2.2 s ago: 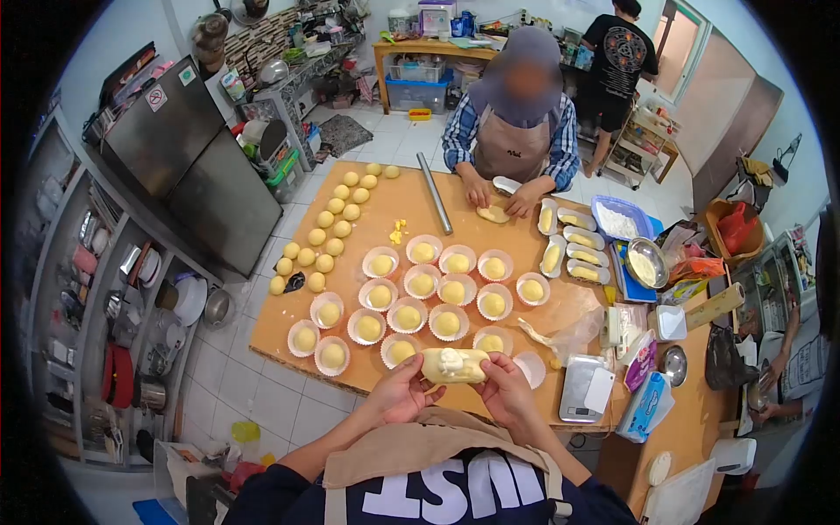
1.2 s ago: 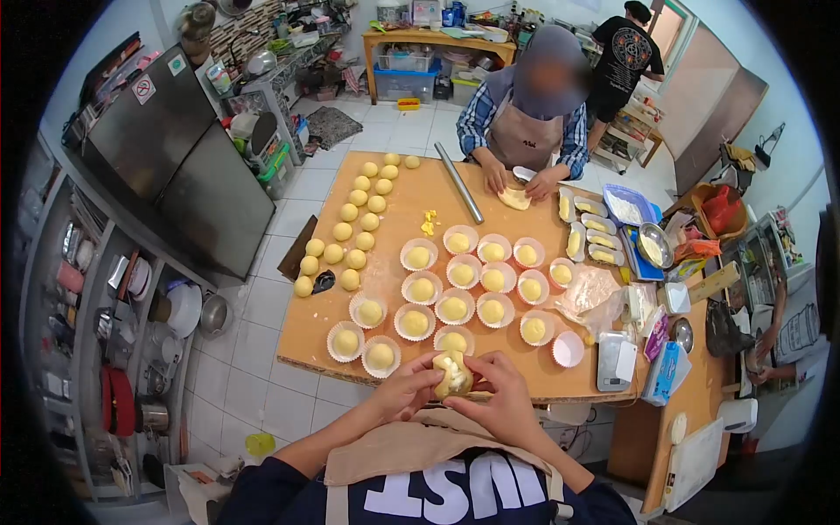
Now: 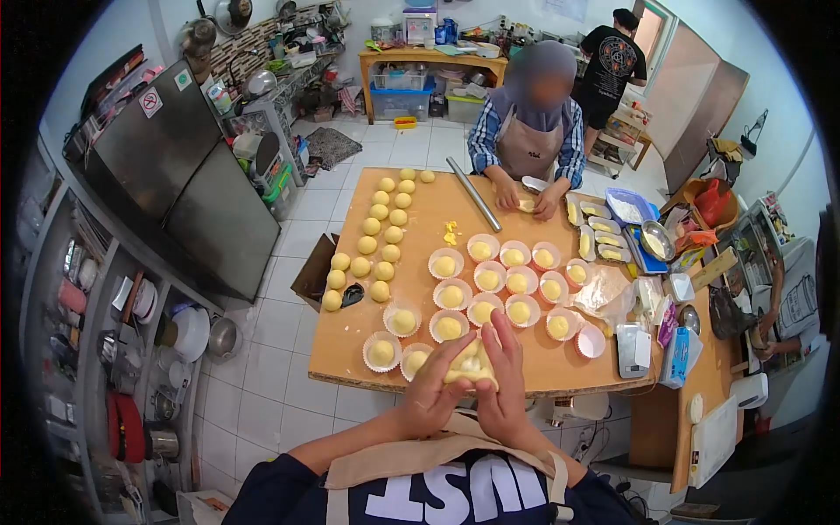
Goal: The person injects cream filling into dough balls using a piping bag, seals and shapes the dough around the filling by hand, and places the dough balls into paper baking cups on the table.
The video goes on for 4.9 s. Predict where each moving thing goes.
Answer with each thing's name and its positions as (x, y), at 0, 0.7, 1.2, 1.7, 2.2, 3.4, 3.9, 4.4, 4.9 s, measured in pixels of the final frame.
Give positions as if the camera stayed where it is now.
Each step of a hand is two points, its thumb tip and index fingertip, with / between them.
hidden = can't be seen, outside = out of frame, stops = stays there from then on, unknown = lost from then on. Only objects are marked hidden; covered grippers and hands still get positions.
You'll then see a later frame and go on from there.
filled dough ball: (470, 365) (484, 375) (551, 355) (605, 350) (624, 326) (495, 324) (456, 342) (506, 336) (600, 317)
left hand: (470, 378)/(470, 334) (502, 389)/(496, 381) (545, 326)/(560, 334) (593, 327)/(608, 332) (622, 318)/(619, 306) (466, 305)/(496, 304) (441, 310)/(479, 313) (494, 305)/(527, 314) (597, 303)/(599, 287)
right hand: (479, 377)/(479, 330) (473, 386)/(483, 324) (593, 362)/(587, 335) (607, 368)/(618, 326) (619, 349)/(629, 317) (513, 338)/(506, 323) (480, 350)/(471, 334) (529, 343)/(519, 329) (614, 319)/(616, 300)

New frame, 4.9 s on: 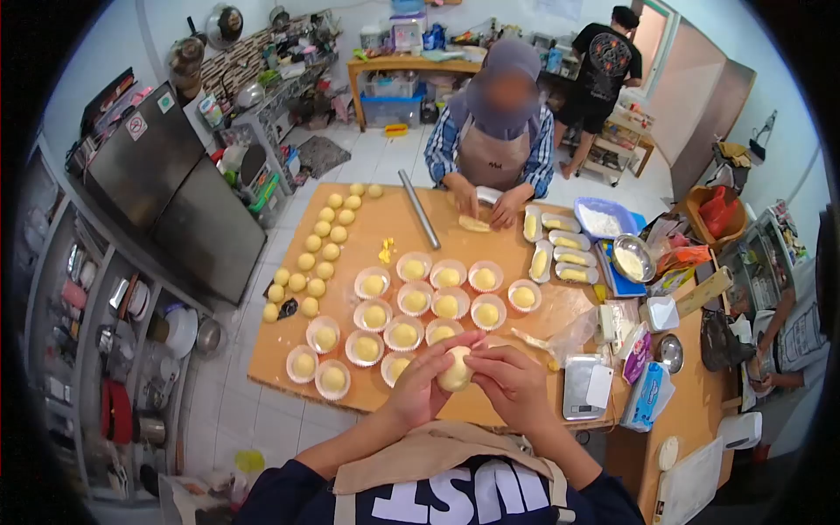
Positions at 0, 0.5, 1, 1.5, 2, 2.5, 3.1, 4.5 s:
filled dough ball: (454, 369) (492, 369) (465, 372) (355, 355) (318, 350) (324, 356) (448, 357) (356, 380)
left hand: (448, 352)/(471, 330) (470, 345)/(502, 346) (445, 342)/(476, 340) (342, 335)/(373, 329) (308, 326)/(341, 332) (313, 331)/(347, 332) (432, 342)/(456, 336) (346, 350)/(362, 358)
right hand: (478, 374)/(474, 352) (513, 386)/(507, 369) (490, 377)/(478, 368) (376, 365)/(367, 350) (332, 370)/(321, 348) (340, 368)/(323, 351) (471, 368)/(466, 353) (401, 356)/(394, 329)

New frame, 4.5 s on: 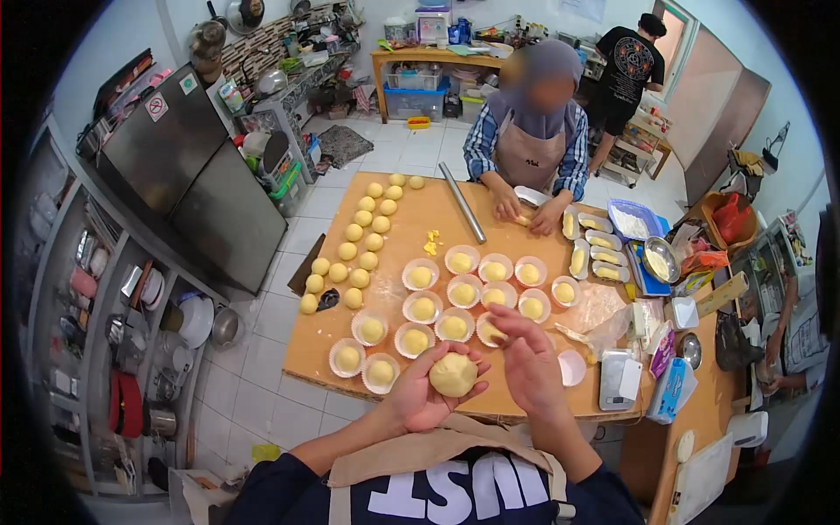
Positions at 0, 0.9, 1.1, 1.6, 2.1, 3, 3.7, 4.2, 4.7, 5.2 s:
filled dough ball: (453, 374) (381, 354) (406, 357) (505, 361) (500, 365) (518, 369) stops
left hand: (442, 344)/(460, 351) (370, 329)/(383, 334) (397, 334)/(408, 338) (503, 347)/(511, 344) (511, 359)/(505, 348) (518, 377)/(519, 350) (322, 391)/(311, 373) (300, 308)/(296, 294) (343, 255)/(370, 225) (435, 272)/(446, 239)
right hand: (518, 346)/(500, 320) (497, 395)/(527, 378) (515, 393)/(530, 380) (571, 385)/(573, 389) (583, 369)/(588, 367) (585, 359)/(587, 359) (436, 254)/(433, 249) (426, 249)/(423, 257) (442, 287)/(446, 301) (506, 382)/(492, 354)

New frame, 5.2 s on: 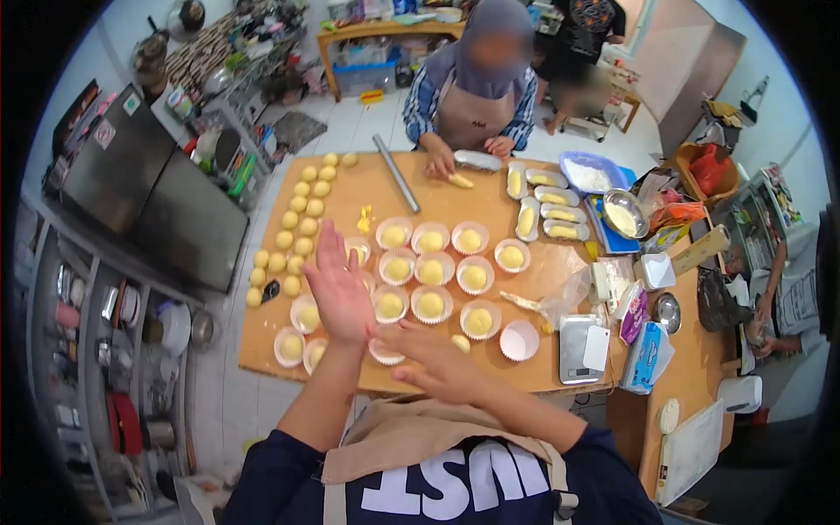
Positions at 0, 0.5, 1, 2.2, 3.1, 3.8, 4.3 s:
filled dough ball: (459, 344) (455, 347) hidden (381, 381) (297, 372) (428, 322) (432, 294)
left hand: (297, 261)/(322, 222) (231, 353)/(279, 354) (232, 385)/(255, 346) (286, 326)/(384, 305) (258, 297)/(338, 296) (354, 247)/(404, 231) (389, 280)/(440, 270)
right hand: (393, 373)/(379, 341) (469, 349)/(457, 340) (463, 356)/(451, 350) (360, 413)/(354, 360) (261, 414)/(246, 339) (419, 344)/(425, 311) (472, 317)/(478, 273)

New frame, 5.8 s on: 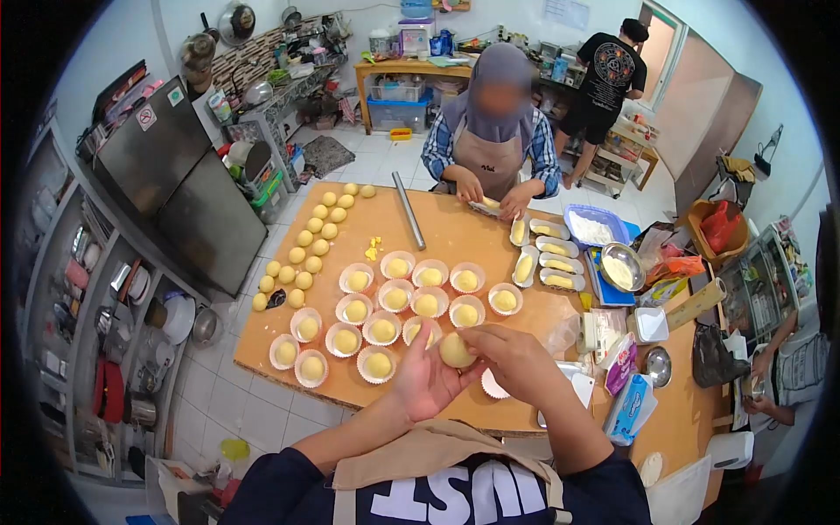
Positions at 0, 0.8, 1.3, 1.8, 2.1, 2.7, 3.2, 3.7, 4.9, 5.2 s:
filled dough ball: (457, 349) (428, 342) (468, 357) (493, 355) (472, 366) (468, 346) (479, 337) (481, 338) (502, 354) (496, 359)
left hand: (424, 322)/(474, 326) (398, 315)/(449, 315) (430, 321)/(485, 323) (463, 337)/(509, 333) (455, 329)/(495, 333) (449, 320)/(487, 313) (452, 310)/(491, 312) (463, 320)/(487, 314) (485, 332)/(514, 330) (484, 330)/(514, 333)
right hand: (484, 357)/(469, 344) (458, 359)/(443, 341) (493, 379)/(477, 355) (515, 370)/(514, 344) (498, 375)/(484, 367) (494, 358)/(482, 343) (505, 356)/(495, 333) (505, 352)/(498, 338) (511, 355)/(523, 329) (501, 349)/(498, 301)

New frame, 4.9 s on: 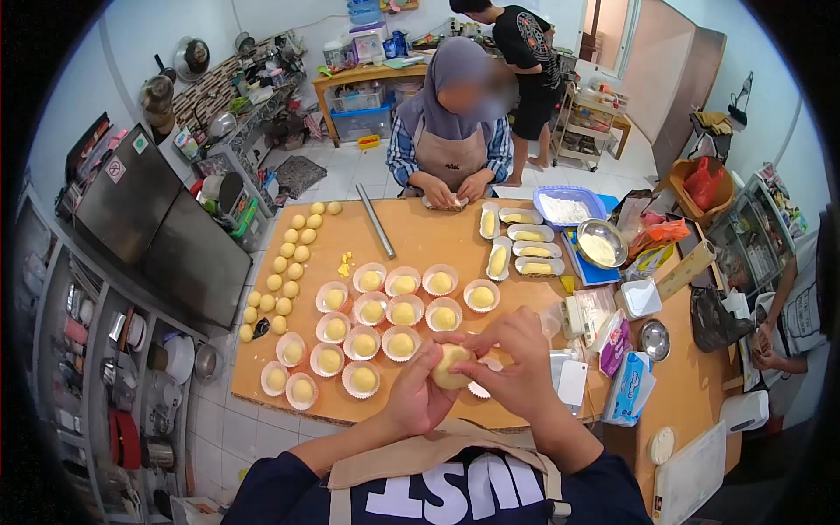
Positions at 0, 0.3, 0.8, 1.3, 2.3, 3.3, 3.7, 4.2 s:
filled dough ball: (451, 366) (453, 369) (435, 358) (378, 355) (363, 377) (430, 409) (427, 404) (421, 399)
white paper baking cup: (483, 379) (483, 379) (483, 379) (483, 379) (484, 373) (433, 411) (427, 406) (422, 402)
left hand: (431, 345)/(463, 339) (436, 341)/(470, 340) (420, 336)/(449, 335) (360, 337)/(377, 330) (345, 359)/(362, 356) (428, 419)/(439, 401) (411, 398)/(407, 388) (404, 388)/(401, 386)
right hand: (460, 367)/(467, 339) (454, 360)/(449, 309) (495, 308)/(495, 283) (478, 387)/(494, 358) (495, 358)/(499, 355) (480, 396)/(484, 397) (455, 403)/(464, 405) (442, 397)/(449, 399)

